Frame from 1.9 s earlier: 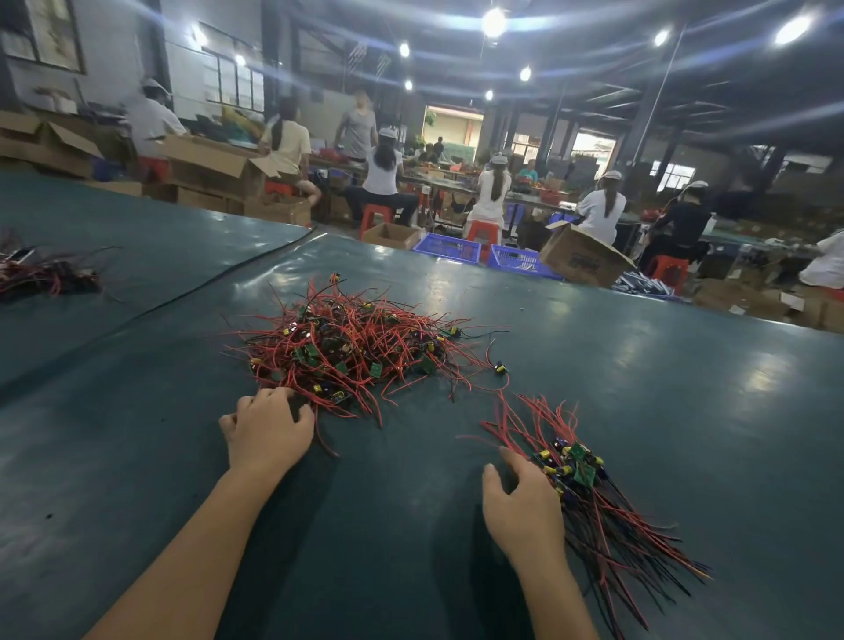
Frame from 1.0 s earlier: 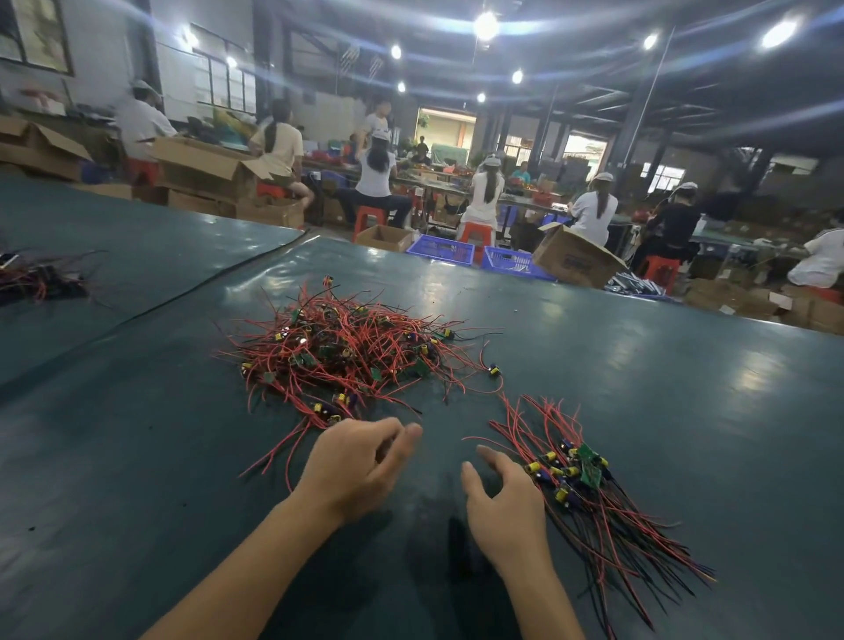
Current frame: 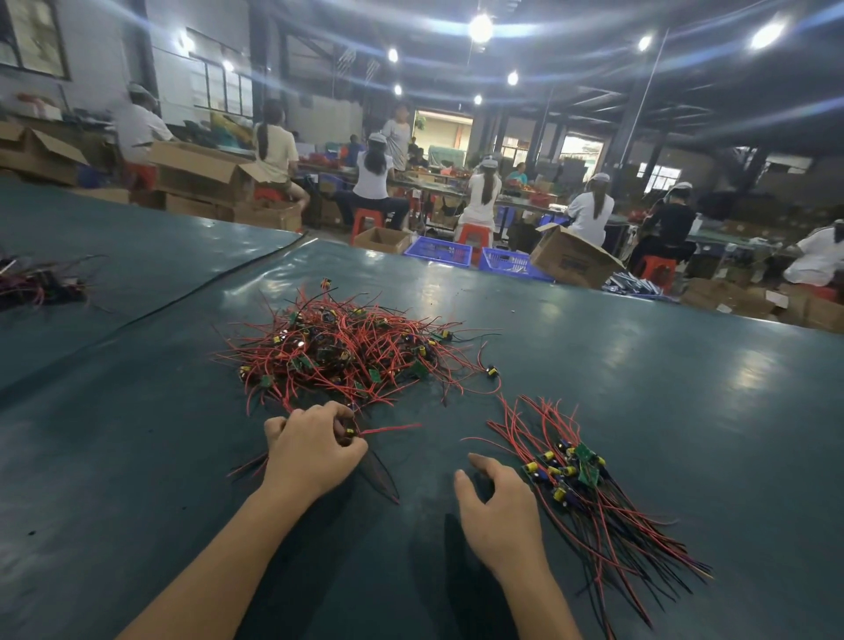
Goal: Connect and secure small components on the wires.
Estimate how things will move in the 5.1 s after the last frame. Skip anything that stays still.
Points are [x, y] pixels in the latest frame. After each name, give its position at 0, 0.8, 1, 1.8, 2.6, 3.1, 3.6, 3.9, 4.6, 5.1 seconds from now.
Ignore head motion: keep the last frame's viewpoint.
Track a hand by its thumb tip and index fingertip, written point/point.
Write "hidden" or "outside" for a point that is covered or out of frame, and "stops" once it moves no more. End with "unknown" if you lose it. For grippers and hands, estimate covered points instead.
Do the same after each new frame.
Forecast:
small circuit module with red and black wires: [348, 430] [399, 420] [394, 419] [413, 427] [446, 464] [450, 452] [443, 448] [443, 451] [445, 459] [411, 413]
left hand: [358, 427]/[354, 407] [392, 387]/[401, 409] [384, 392]/[398, 412] [407, 404]/[420, 408] [438, 415]/[456, 445] [456, 425]/[463, 469] [448, 419]/[452, 460] [457, 426]/[458, 465] [459, 435]/[456, 473] [435, 417]/[436, 428]
right hand: [459, 468]/[470, 448] [422, 471]/[426, 465] [434, 463]/[429, 461] [479, 437]/[474, 429] [459, 438]/[443, 447] [458, 437]/[437, 442] [525, 429]/[517, 428] [509, 423]/[490, 435] [533, 430]/[513, 445] [531, 427]/[513, 444]

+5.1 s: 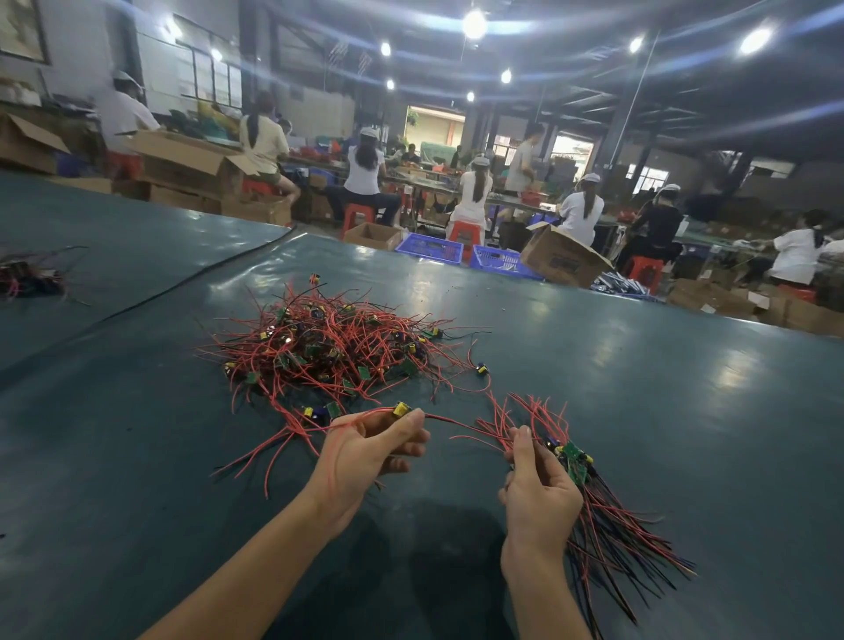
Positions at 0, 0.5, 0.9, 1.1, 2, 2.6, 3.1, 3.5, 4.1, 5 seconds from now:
small circuit module with red and black wires: [400, 412] [367, 374] [429, 446] [439, 473] [430, 442] [426, 441] [431, 447] [432, 445] [537, 450] hidden
small circuit module with red and black wires: [329, 454] [329, 454] [329, 454] [329, 454] [329, 454] [329, 454] [329, 454] [329, 454] [341, 453] [356, 452]
left hand: [424, 415]/[425, 426] [369, 370]/[379, 382] [438, 427]/[440, 461] [453, 454]/[452, 487] [433, 416]/[426, 468] [451, 435]/[442, 476] [454, 437]/[447, 483] [454, 454]/[432, 456] [399, 429]/[401, 414] [374, 442]/[373, 429]
right hand: [521, 426]/[503, 442] [520, 428]/[507, 434] [456, 429]/[425, 456] [437, 438]/[411, 456] [516, 428]/[498, 430] [444, 432]/[430, 443] [542, 425]/[533, 425] [447, 429]/[423, 460] [551, 415]/[544, 432] [426, 469]/[423, 460]

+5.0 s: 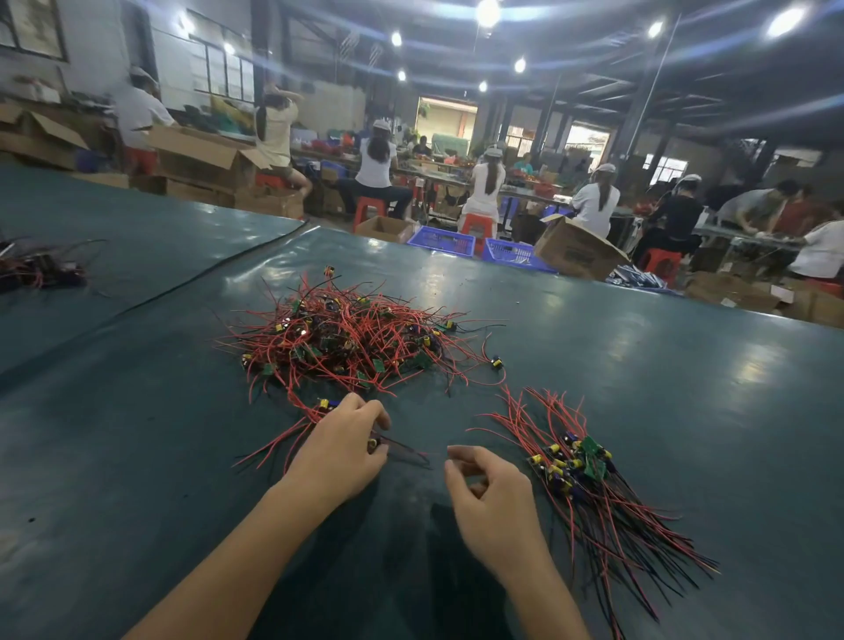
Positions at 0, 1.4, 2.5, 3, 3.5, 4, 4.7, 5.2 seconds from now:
small circuit module with red and black wires: [373, 445] [462, 443] [460, 436] [467, 453] [458, 444] [447, 418] [438, 493] [476, 436]
left hand: [390, 435]/[389, 422] [457, 426]/[454, 431] [473, 433]/[464, 455] [482, 459]/[460, 483] [479, 448]/[455, 471] [455, 409]/[438, 438] [449, 481]/[462, 500] [471, 480]/[485, 469]
right hand: [443, 462]/[440, 454] [460, 438]/[451, 433] [471, 428]/[452, 445] [542, 429]/[522, 432] [464, 431]/[444, 446] [556, 428]/[533, 429] [455, 431]/[424, 451] [507, 418]/[465, 431]

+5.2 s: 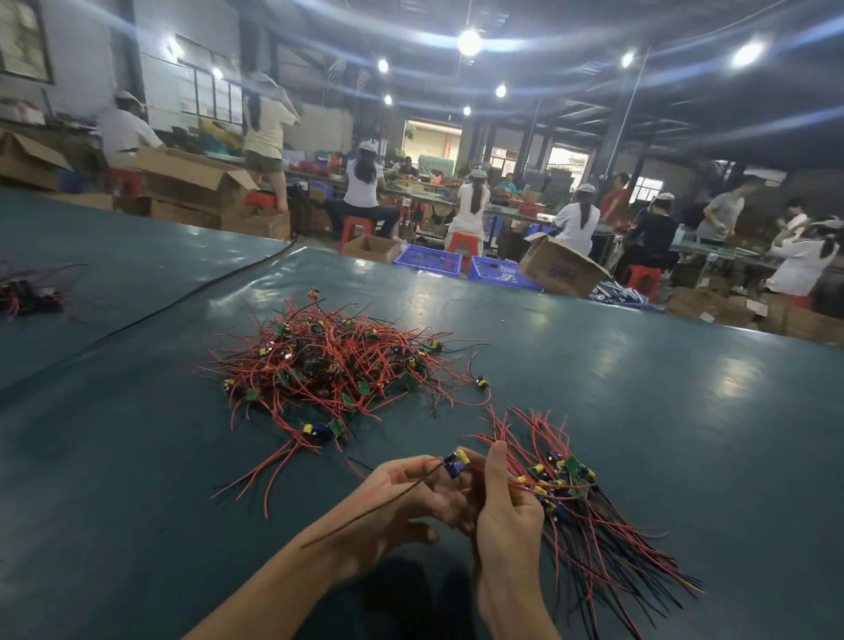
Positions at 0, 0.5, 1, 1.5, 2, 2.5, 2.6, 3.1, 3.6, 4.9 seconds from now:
small circuit module with red and black wires: [456, 462] [442, 465] [440, 486] [442, 485] [440, 468] [512, 463] [523, 468] hidden hidden hidden
small circuit module with red and black wires: [315, 430] [315, 430] [315, 430] [315, 430] [315, 430] [317, 431] [317, 431] [316, 432] [414, 432] [438, 483]
left hand: [453, 505]/[467, 494] [443, 444]/[457, 479] [462, 465]/[438, 507] [452, 466]/[438, 503] [462, 507]/[441, 493] [359, 420]/[355, 424] [328, 423]/[325, 416] [300, 446]/[310, 412] [393, 446]/[408, 435] [436, 459]/[434, 476]
right hand: [488, 442]/[447, 456] [462, 446]/[440, 453] [542, 443]/[513, 447] [511, 446]/[497, 457] [438, 467]/[432, 478] [504, 461]/[511, 448] [516, 468]/[526, 449] [455, 477]/[474, 443] [440, 483]/[452, 451] [441, 474]/[434, 468]

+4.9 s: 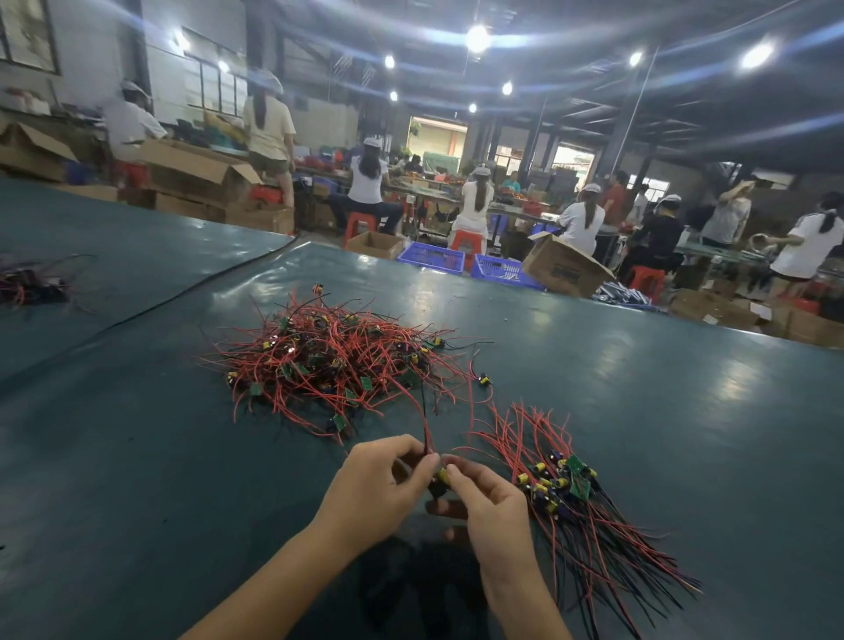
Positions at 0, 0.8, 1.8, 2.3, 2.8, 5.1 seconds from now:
small circuit module with red and black wires: [440, 479] [433, 474] [407, 465] [400, 455] [415, 467] [427, 447]
left hand: [438, 455]/[436, 472] [423, 437]/[420, 459] [439, 456]/[434, 489] [429, 449]/[426, 476] [444, 461]/[431, 487] [446, 447]/[444, 512]
right hand: [442, 471]/[435, 464] [465, 458]/[456, 471] [446, 459]/[432, 465] [514, 448]/[505, 447] [458, 449]/[447, 460] [476, 440]/[443, 448]

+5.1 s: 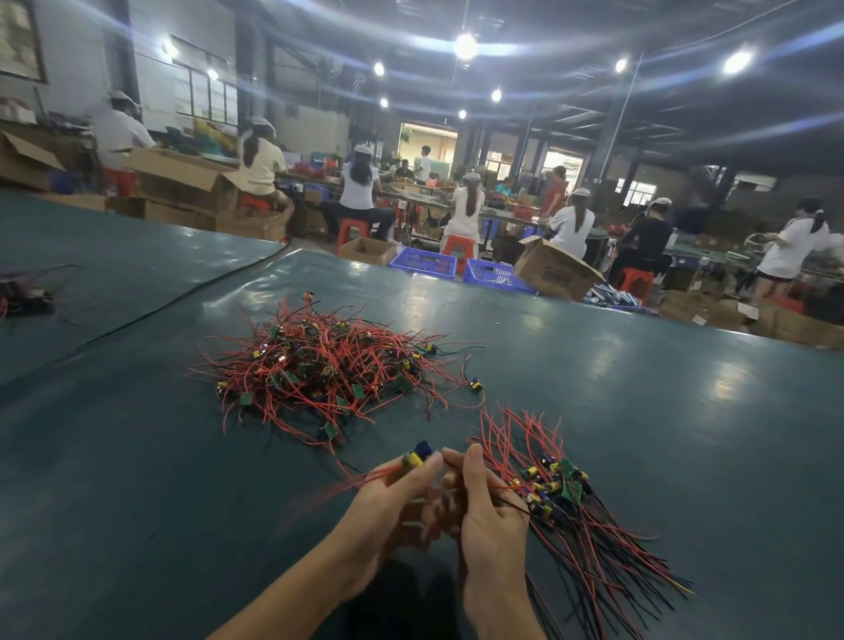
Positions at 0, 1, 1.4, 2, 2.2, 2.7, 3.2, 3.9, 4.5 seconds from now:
small circuit module with red and black wires: [418, 455] [425, 465] [435, 471] [461, 463] [541, 466] hidden hidden hidden hidden
small green circuit module with red and black wires: [330, 430] [330, 430] [330, 430] [330, 430] [327, 433] [321, 441] [374, 406] [445, 454] [431, 473]
left hand: [438, 454]/[436, 520] [453, 463]/[430, 519] [453, 474]/[423, 521] [445, 458]/[428, 504] [372, 439]/[370, 420] [339, 440]/[345, 437] [364, 414]/[365, 398] [457, 490]/[450, 465] [448, 468]/[432, 491]
right hand: [468, 447]/[436, 455] [503, 444]/[478, 448] [515, 450]/[494, 454] [479, 449]/[444, 498] [544, 460]/[500, 469] [512, 453]/[503, 451] [459, 454]/[432, 471] [464, 451]/[453, 461] [470, 451]/[457, 459]

